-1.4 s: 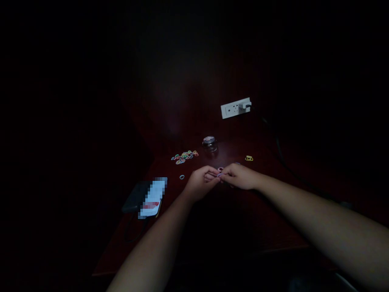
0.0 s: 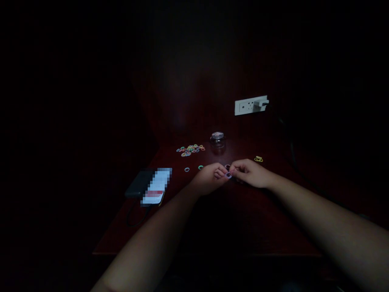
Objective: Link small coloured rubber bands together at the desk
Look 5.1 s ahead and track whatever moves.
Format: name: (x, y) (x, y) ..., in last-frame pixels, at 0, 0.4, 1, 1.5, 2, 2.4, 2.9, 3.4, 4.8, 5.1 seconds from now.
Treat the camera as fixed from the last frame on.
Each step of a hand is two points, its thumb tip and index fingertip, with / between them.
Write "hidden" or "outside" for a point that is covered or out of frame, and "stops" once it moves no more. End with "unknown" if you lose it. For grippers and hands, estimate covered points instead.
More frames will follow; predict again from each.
left hand: (230, 180)/(228, 175) (228, 178)/(228, 173) (229, 175)/(229, 171) (229, 177)/(227, 173) (229, 175)/(226, 173) (230, 174)/(226, 171) (229, 174)/(225, 171) (228, 175)/(225, 169) (227, 171)/(225, 168) (226, 171)/(225, 168)
right hand: (230, 174)/(233, 178) (229, 174)/(233, 178) (228, 170)/(234, 177) (228, 174)/(232, 178) (227, 174)/(229, 173) (228, 175)/(228, 173) (228, 173)/(228, 171) stops

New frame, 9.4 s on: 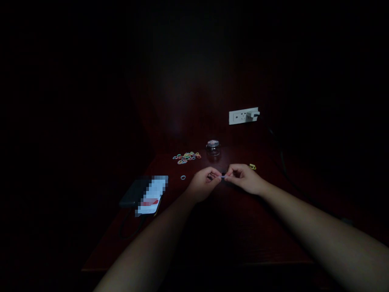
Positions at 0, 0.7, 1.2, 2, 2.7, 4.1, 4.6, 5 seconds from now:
left hand: (221, 178)/(222, 176) (223, 180)/(222, 180) (224, 182)/(222, 181) (224, 183)/(223, 185) (224, 184)/(223, 183) (227, 184)/(225, 182) (226, 182)/(225, 181) (225, 182)/(224, 180)

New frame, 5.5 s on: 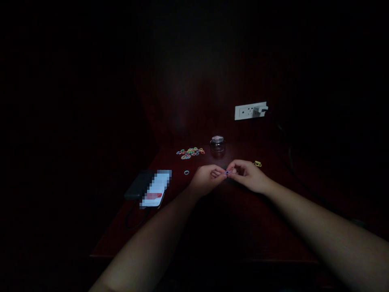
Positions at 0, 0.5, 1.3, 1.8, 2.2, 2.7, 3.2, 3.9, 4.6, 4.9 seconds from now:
right hand: (227, 175)/(228, 173) (227, 175)/(229, 175) (229, 171)/(232, 176) (232, 165)/(236, 169) (229, 173)/(230, 172) (228, 179)/(227, 172) (228, 177)/(228, 173) (228, 176)/(228, 177) stops

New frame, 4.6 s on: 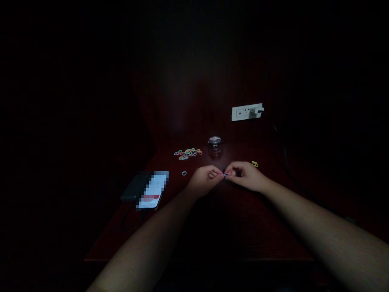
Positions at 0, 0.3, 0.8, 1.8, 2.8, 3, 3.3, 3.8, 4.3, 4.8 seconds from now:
left hand: (224, 177)/(223, 176) (224, 176)/(223, 176) (225, 179)/(224, 178) (228, 182)/(225, 180) (227, 183)/(223, 183) (226, 183)/(223, 184) (227, 185)/(223, 185) (227, 183)/(223, 187) (225, 181)/(221, 181) (225, 181)/(221, 182)

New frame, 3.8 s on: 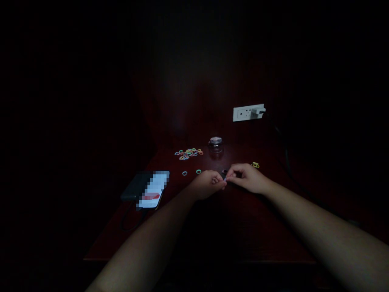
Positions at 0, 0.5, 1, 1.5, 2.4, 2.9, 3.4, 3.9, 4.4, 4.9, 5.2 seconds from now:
left hand: (228, 184)/(224, 187) (226, 181)/(222, 182) (226, 182)/(222, 183) (226, 183)/(222, 182) (226, 183)/(223, 180) stops

